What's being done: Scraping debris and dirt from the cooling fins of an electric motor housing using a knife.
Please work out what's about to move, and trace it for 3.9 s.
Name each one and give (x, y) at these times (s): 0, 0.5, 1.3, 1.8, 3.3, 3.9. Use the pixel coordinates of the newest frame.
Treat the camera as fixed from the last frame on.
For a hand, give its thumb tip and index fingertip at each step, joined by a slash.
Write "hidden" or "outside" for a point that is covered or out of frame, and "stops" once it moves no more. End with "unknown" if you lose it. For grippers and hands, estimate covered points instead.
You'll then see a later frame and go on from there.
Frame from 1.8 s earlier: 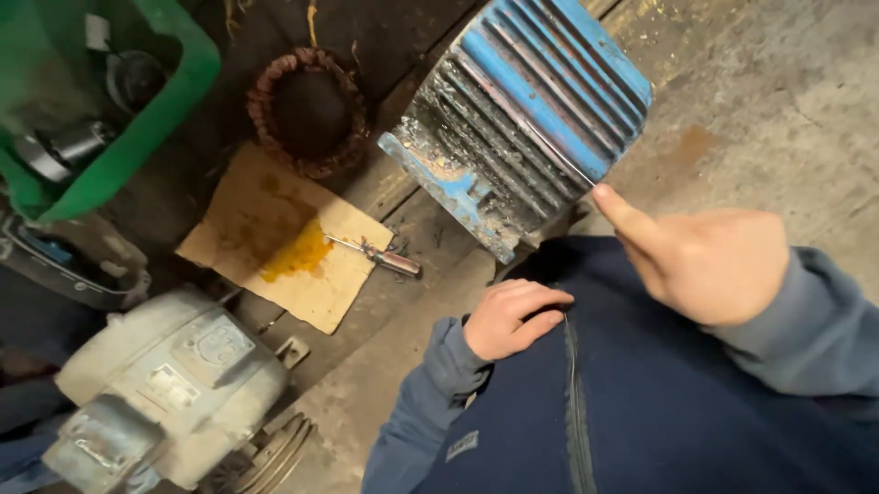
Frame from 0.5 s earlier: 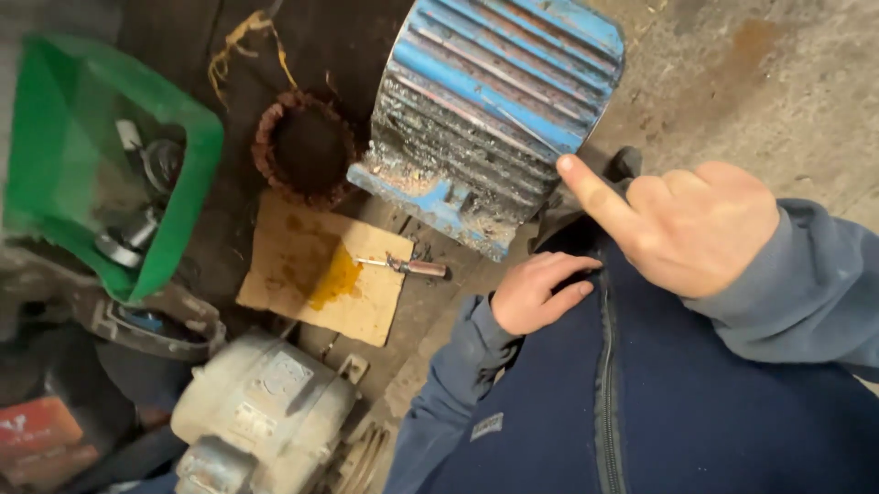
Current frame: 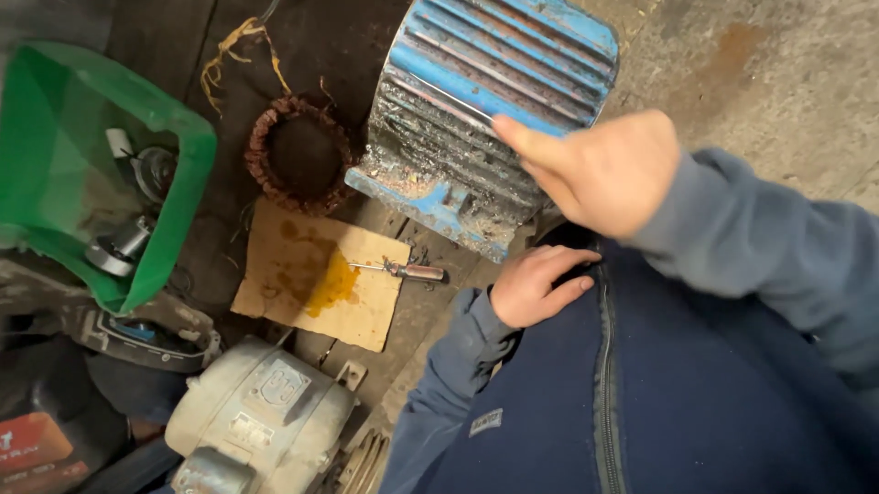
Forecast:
knife with dark handle: (483, 117) (472, 88) (517, 78) (591, 121) (470, 76) (480, 95)
left hand: (588, 285)/(595, 257) (608, 267)/(610, 241) (677, 155)/(657, 141) (605, 208)/(592, 187) (579, 231)/(572, 202) (581, 230)/(580, 210)
right hand: (556, 168)/(503, 123) (521, 120)/(487, 87) (613, 105)/(537, 73) (669, 147)/(607, 107) (539, 93)/(493, 73) (581, 128)/(506, 95)

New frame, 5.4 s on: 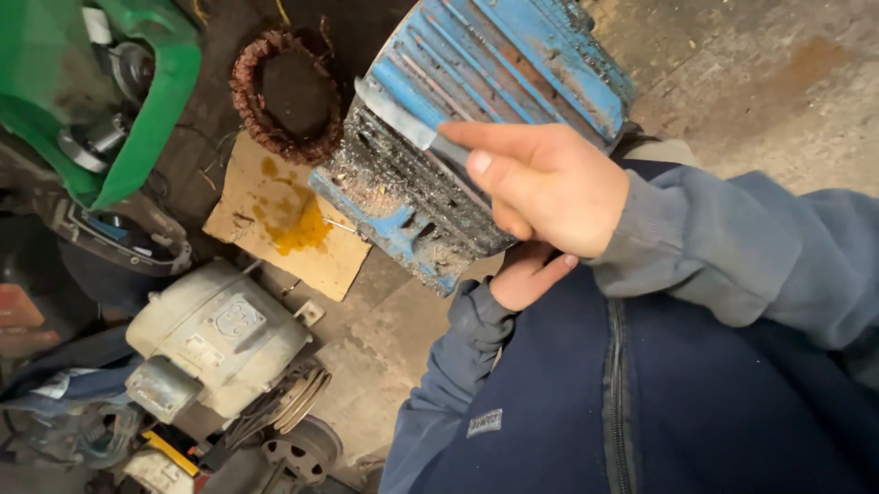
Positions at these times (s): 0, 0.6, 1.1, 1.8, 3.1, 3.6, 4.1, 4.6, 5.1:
knife with dark handle: (431, 143) (550, 186) (663, 179) outside (473, 159) (424, 131) (447, 187) (448, 182) (464, 195)
left hand: (573, 261)/(577, 224) (537, 272)/(544, 233) (628, 252)/(623, 235) (659, 334)/(642, 343) (630, 265)/(623, 263) (647, 267)/(640, 265) (637, 268)/(629, 267) (647, 265)/(638, 265) (642, 262)/(631, 262)
right hand: (489, 155)/(456, 122) (626, 201)/(565, 151) (737, 133)/(674, 146) outside outside/(522, 35) outside (413, 112)/(469, 55) (377, 55)/(470, 60) (458, 58)/(487, 76)

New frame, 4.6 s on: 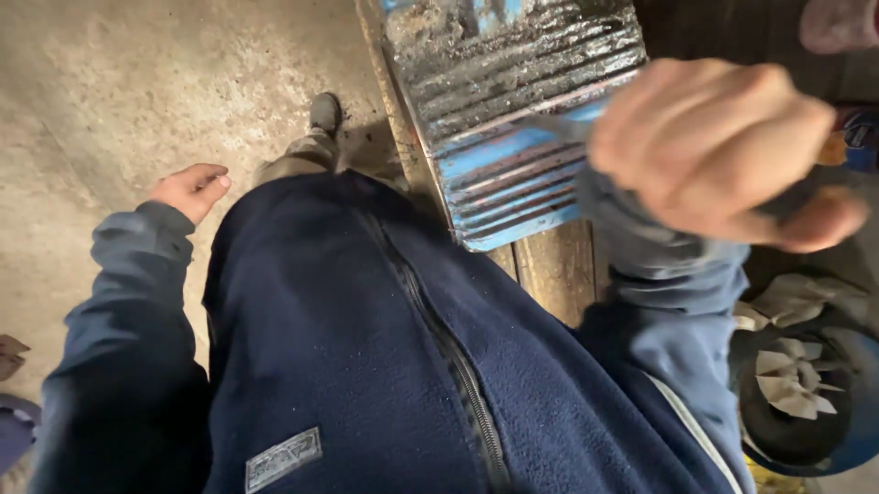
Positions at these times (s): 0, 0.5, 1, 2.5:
knife with dark handle: (591, 134) (575, 147) (586, 129) hidden
left hand: (227, 180)/(224, 168) (233, 176)/(230, 162) (226, 183)/(225, 170) (208, 201)/(208, 192)
right hand: (830, 230)/(678, 222) (777, 281)/(672, 237) (778, 191)/(698, 188) (779, 315)/(637, 270)

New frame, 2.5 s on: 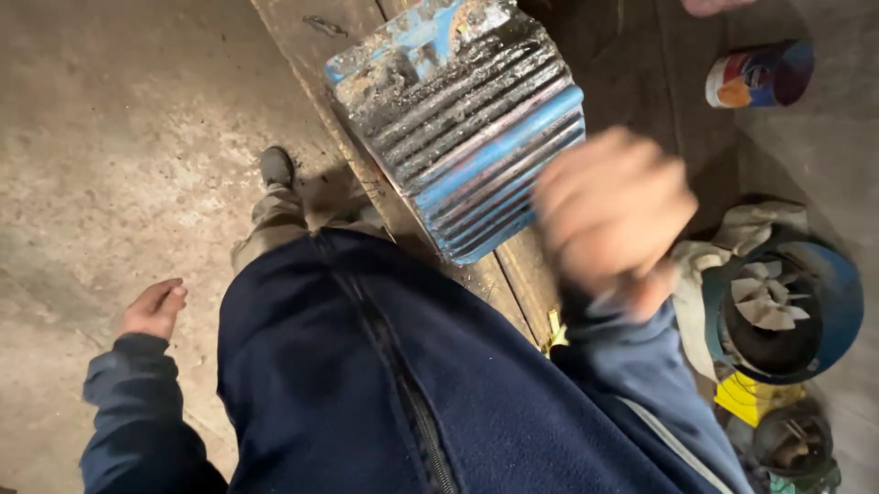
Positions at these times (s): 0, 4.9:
left hand: (184, 287)/(181, 278) (458, 113)/(456, 137)

